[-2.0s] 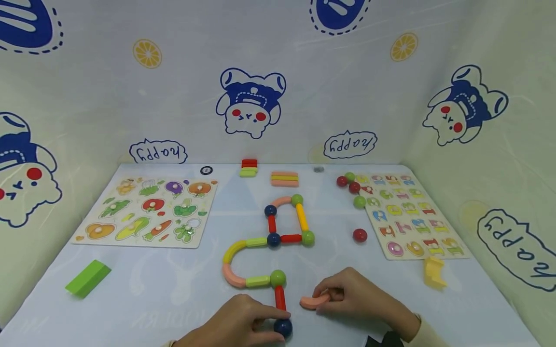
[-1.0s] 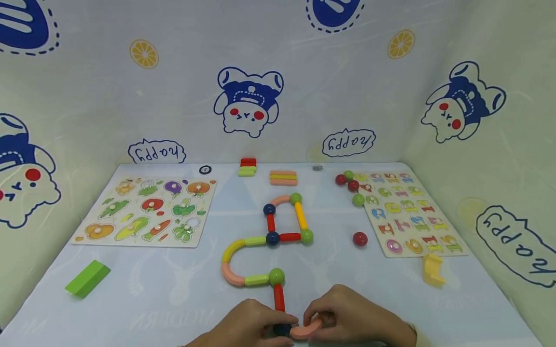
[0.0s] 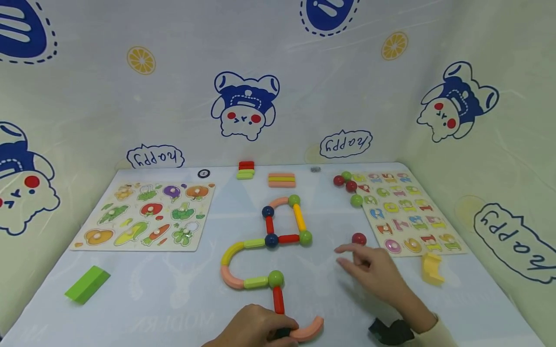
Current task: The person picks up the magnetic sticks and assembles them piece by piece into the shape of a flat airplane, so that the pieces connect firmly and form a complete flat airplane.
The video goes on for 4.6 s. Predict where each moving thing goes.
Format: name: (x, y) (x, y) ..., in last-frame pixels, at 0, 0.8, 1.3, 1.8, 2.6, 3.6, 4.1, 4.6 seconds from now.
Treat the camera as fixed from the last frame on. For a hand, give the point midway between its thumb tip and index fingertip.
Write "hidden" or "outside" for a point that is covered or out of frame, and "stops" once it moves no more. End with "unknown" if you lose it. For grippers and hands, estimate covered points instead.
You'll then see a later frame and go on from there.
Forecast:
red magnetic ball: (359, 239) (358, 241) (357, 248) (338, 284) (325, 309) (330, 309) (322, 306) (323, 303)
right hand: (334, 262) (357, 242) (355, 251) (339, 285) (327, 310) (330, 312) (326, 307) (322, 309)

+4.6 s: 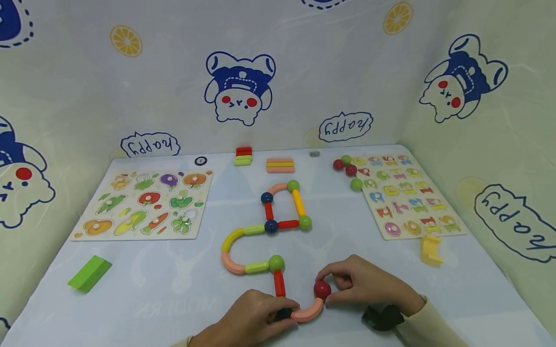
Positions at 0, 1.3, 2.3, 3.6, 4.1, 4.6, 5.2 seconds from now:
long pink magnetic stick: (281, 170) (281, 170) (280, 171) (315, 258) (315, 263) (317, 263) (320, 268)
left hand: (296, 319) (274, 259) (278, 266) (325, 301) (325, 301) (326, 301) (306, 275)
right hand: (322, 294) (304, 194) (282, 174) (314, 263) (313, 269) (309, 247) (313, 250)

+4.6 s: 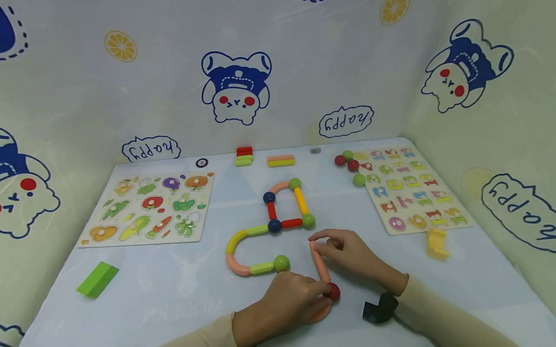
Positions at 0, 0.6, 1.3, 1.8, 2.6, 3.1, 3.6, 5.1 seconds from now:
long pink magnetic stick: (320, 262) (326, 267) (324, 266) (321, 281) stops
green magnetic ball: (359, 179) (359, 179) (359, 179) (358, 180) (349, 189) (320, 238) (317, 239) (316, 248)
left hand: (330, 300) (309, 274) (284, 267) (285, 266) (294, 273) (332, 306) (334, 306) (284, 265)
right hand: (312, 245) (316, 249) (315, 248) (361, 180) (348, 189) (320, 239) (316, 241) (316, 246)

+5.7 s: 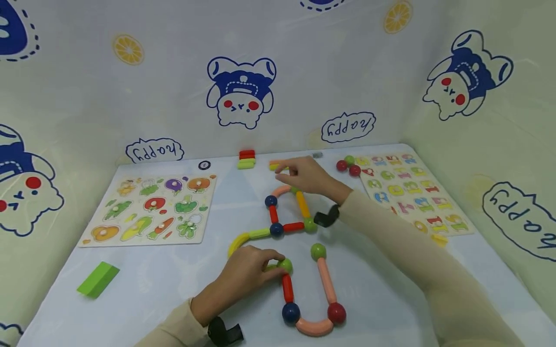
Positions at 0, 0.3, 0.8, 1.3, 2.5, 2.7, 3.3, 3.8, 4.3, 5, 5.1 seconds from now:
short light green magnetic stick: (246, 166) (246, 166) (244, 168) (252, 167) (307, 256) (305, 259) stops
left hand: (285, 268) (285, 269) (285, 270) (287, 269) (286, 269) (287, 269) (287, 269) (289, 268) (321, 258) (325, 262) (325, 262)
right hand: (274, 178) (249, 164) (244, 169) (255, 170) (303, 262) (303, 265) (305, 267) (317, 255) (320, 238) (298, 170) (292, 167)

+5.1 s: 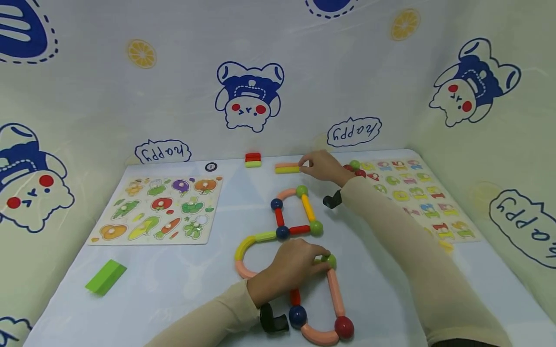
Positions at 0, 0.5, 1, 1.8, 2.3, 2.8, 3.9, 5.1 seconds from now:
long yellow magnetic stick: (288, 170) (289, 170) (292, 169) (356, 247) (352, 249) stops
long pink magnetic stick: (288, 165) (288, 165) (288, 165) (288, 165) (288, 165) (288, 165) (289, 167) (342, 227)
left hand: (330, 265) (330, 265) (331, 265) (332, 264) (333, 264) (323, 232) (317, 229) (317, 230)
right hand: (298, 170) (297, 171) (302, 171) (368, 244) (362, 245) (362, 218) (293, 168) (348, 229)

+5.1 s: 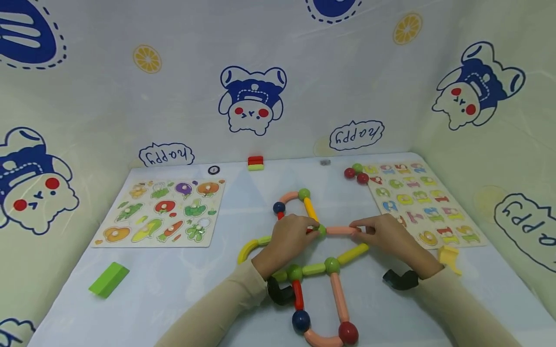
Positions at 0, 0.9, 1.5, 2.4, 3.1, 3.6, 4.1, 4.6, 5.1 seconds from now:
red magnetic ball: (362, 178) (362, 178) (361, 177) (371, 231) (368, 235) stops
left hand: (319, 233) (320, 233) (320, 233) (320, 233) (327, 238) (340, 268) (343, 264) stops
right hand: (350, 233) (357, 213) (359, 178) (373, 231) (372, 239) (369, 243) (366, 247) (367, 245) (368, 241)

